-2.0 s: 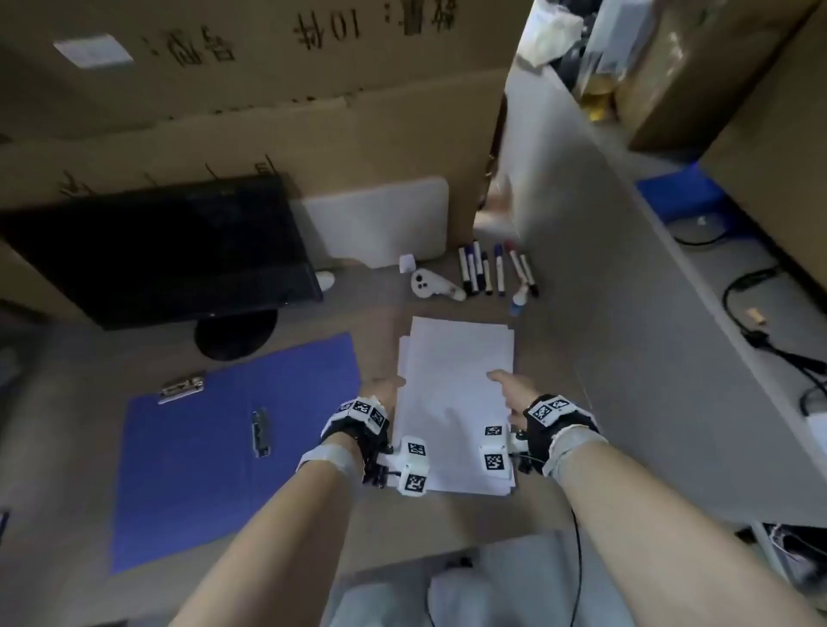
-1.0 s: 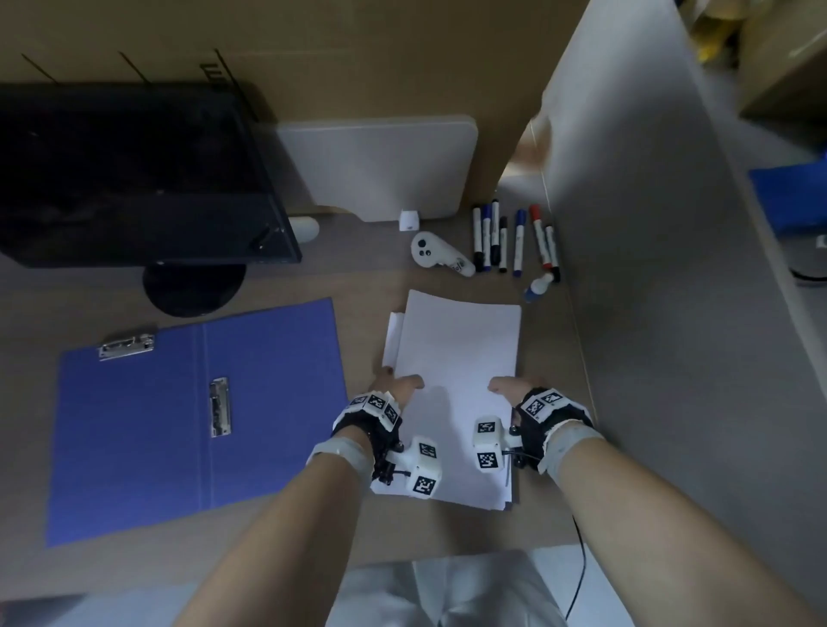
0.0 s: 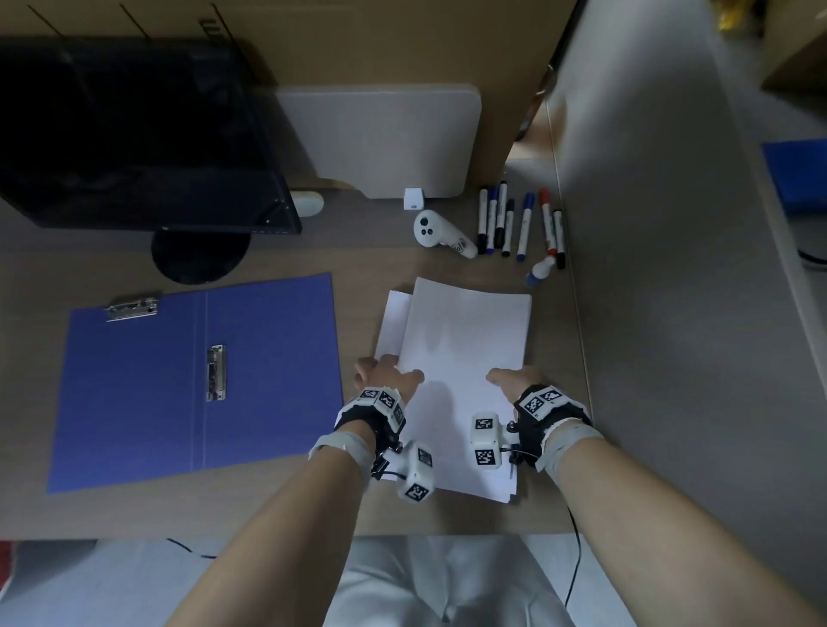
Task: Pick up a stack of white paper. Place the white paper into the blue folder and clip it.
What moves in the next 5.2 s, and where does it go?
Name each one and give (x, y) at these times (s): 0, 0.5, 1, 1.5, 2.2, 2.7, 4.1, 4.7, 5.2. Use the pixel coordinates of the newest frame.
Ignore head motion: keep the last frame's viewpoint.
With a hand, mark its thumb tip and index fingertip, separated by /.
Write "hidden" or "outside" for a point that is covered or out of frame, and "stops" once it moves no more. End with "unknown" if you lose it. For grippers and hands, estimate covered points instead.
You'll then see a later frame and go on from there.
stack of white paper: (463, 387) (475, 388) (460, 378) (460, 382) (298, 278) (227, 301) (223, 295) (220, 292) (229, 284)
left hand: (416, 379)/(397, 367) (422, 371)/(378, 360) (435, 374)/(406, 370) (438, 370)/(405, 366) (257, 322)/(250, 325) (174, 321)/(144, 309) (128, 246)/(127, 264) (117, 236)/(119, 261) (205, 282)/(178, 270)
right hand: (488, 378)/(510, 384) (506, 372)/(516, 387) (505, 361)/(511, 366) (486, 376)/(503, 365) (358, 290)/(363, 283) (279, 312)/(276, 311) (260, 221)/(292, 239) (275, 229)/(295, 225) (250, 285)/(274, 271)

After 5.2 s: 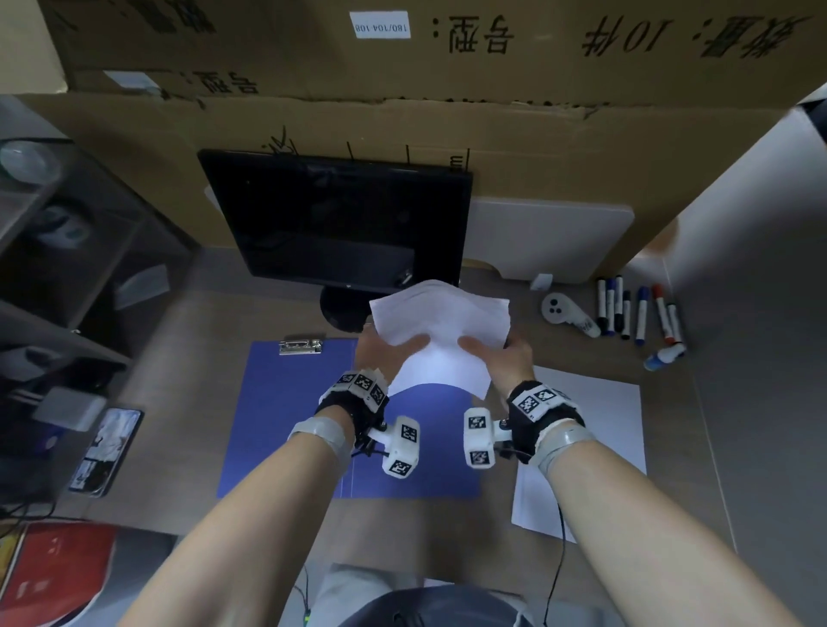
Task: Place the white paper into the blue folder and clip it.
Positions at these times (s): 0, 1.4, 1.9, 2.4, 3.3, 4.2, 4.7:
stack of white paper: (439, 336) (437, 351) (439, 360) (439, 414) (426, 424) stops
left hand: (427, 333)/(392, 321) (391, 361)/(389, 354) (392, 384)/(393, 370) (390, 406)/(383, 403) (360, 424)/(355, 433) (364, 433)/(353, 439) (372, 428)/(358, 443)
right hand: (461, 339)/(475, 330) (462, 370)/(470, 361) (462, 396)/(464, 390) (471, 417)/(492, 423) (452, 426)/(465, 431) (452, 424)/(464, 426) (453, 424)/(461, 425)

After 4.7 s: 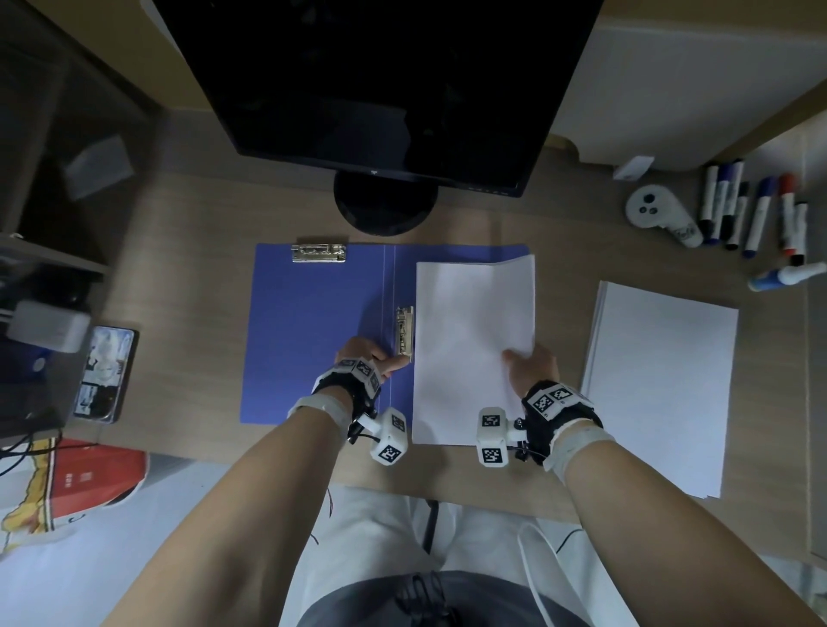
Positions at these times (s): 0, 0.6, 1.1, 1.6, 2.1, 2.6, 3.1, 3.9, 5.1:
stack of white paper: (474, 352) (474, 352) (474, 350) (477, 349) (479, 352) (470, 352) (464, 349) (460, 341) (458, 342)
left hand: (412, 356)/(395, 373) (393, 312)/(405, 312) (398, 354)/(389, 354) (409, 357)/(396, 352) (425, 359)/(423, 373) (421, 361)/(413, 372) (413, 360)/(401, 369) (385, 362)/(386, 360) (389, 351)/(360, 314)
right hand: (507, 353)/(514, 351) (507, 355)/(511, 354) (508, 352)/(515, 354) (509, 347)/(522, 350) (510, 350)/(523, 350) (500, 354)/(507, 353) (492, 349)/(503, 351) (494, 334)/(517, 333) (506, 329)/(507, 335)

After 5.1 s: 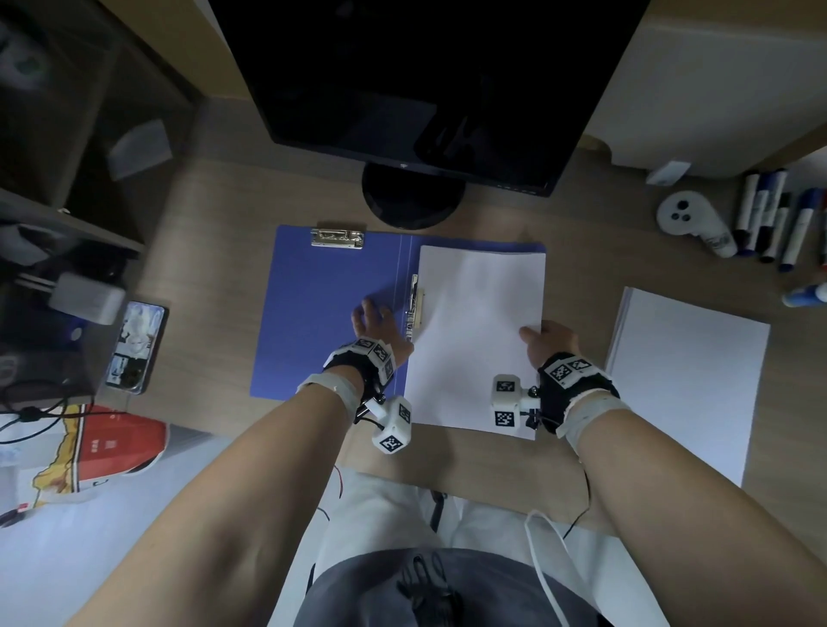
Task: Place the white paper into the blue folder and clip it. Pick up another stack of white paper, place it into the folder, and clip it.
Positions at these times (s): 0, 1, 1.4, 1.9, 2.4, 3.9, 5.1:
stack of white paper: (476, 339) (475, 332) (473, 327) (475, 329) (474, 328) (480, 322) (480, 322)
left hand: (406, 343)/(380, 305) (403, 346)/(383, 305) (401, 351)/(382, 305) (391, 327)/(381, 299) (411, 283)/(419, 269) (418, 342)/(384, 333) (595, 374)/(568, 369)
right hand: (525, 329)/(526, 335) (516, 314)/(524, 307) (498, 312)/(535, 310) (502, 309)/(539, 293) (434, 310)/(449, 303) (446, 327)/(440, 308) (696, 395)/(725, 395)

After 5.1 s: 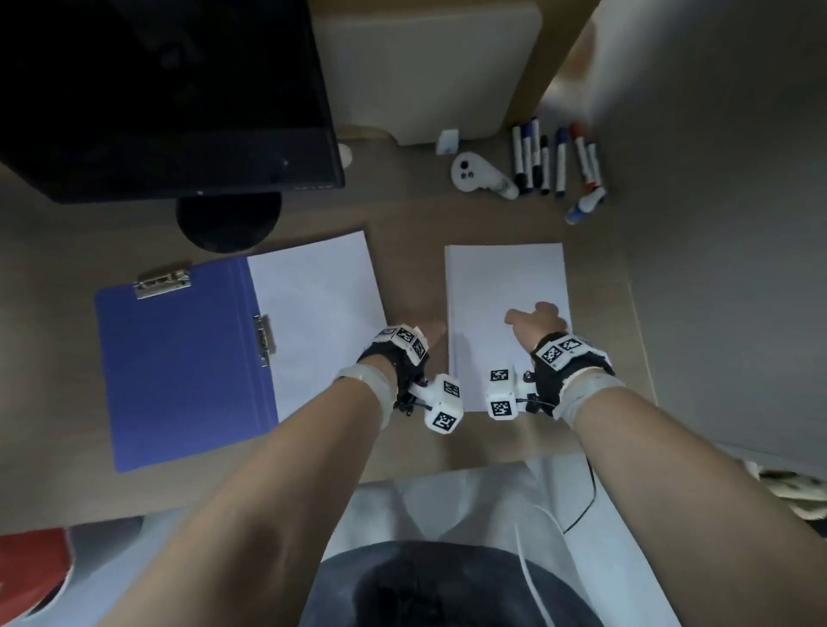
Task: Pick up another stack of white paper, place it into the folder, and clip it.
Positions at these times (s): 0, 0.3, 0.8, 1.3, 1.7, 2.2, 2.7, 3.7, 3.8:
stack of white paper: (508, 327) (521, 324) (515, 328) (441, 323) (198, 328) (85, 347) (96, 343) (170, 389) (174, 389)
left hand: (431, 328)/(416, 332) (490, 324)/(470, 338) (483, 335)/(461, 337) (399, 333)/(387, 329) (166, 370)/(158, 358) (56, 404)/(40, 406) (71, 388)/(72, 384) (105, 389)/(118, 391) (106, 387)/(119, 390)
right hand: (508, 317)/(538, 310) (551, 318)/(569, 328) (541, 316)/(557, 328) (478, 323)/(488, 319) (263, 330)/(252, 328) (151, 350)/(154, 337) (133, 357)/(155, 349) (155, 322)/(172, 284) (144, 316)/(149, 280)

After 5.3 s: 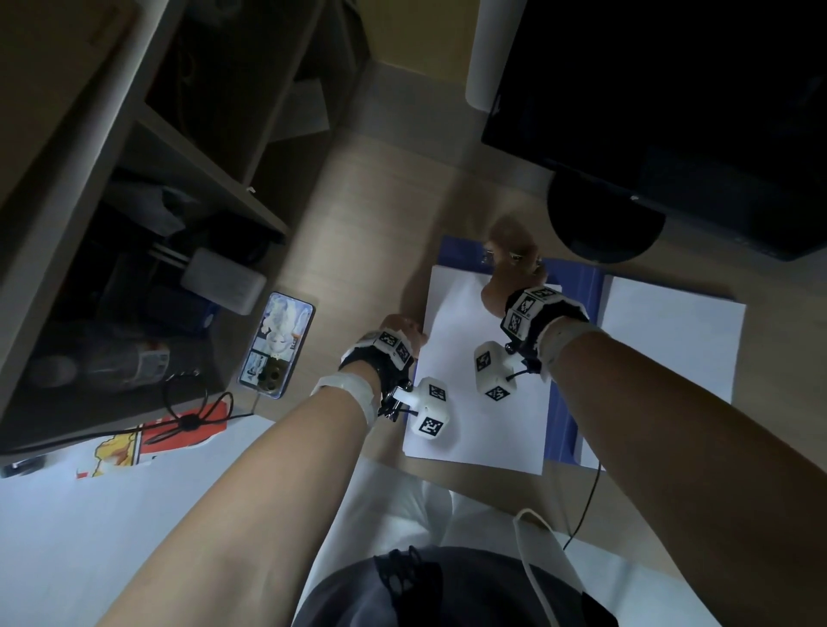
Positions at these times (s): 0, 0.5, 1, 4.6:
stack of white paper: (481, 370) (483, 370) (484, 370) (499, 352)
left hand: (422, 335)/(419, 335) (423, 335)/(419, 334) (441, 331)/(424, 333) (450, 327)/(441, 326)

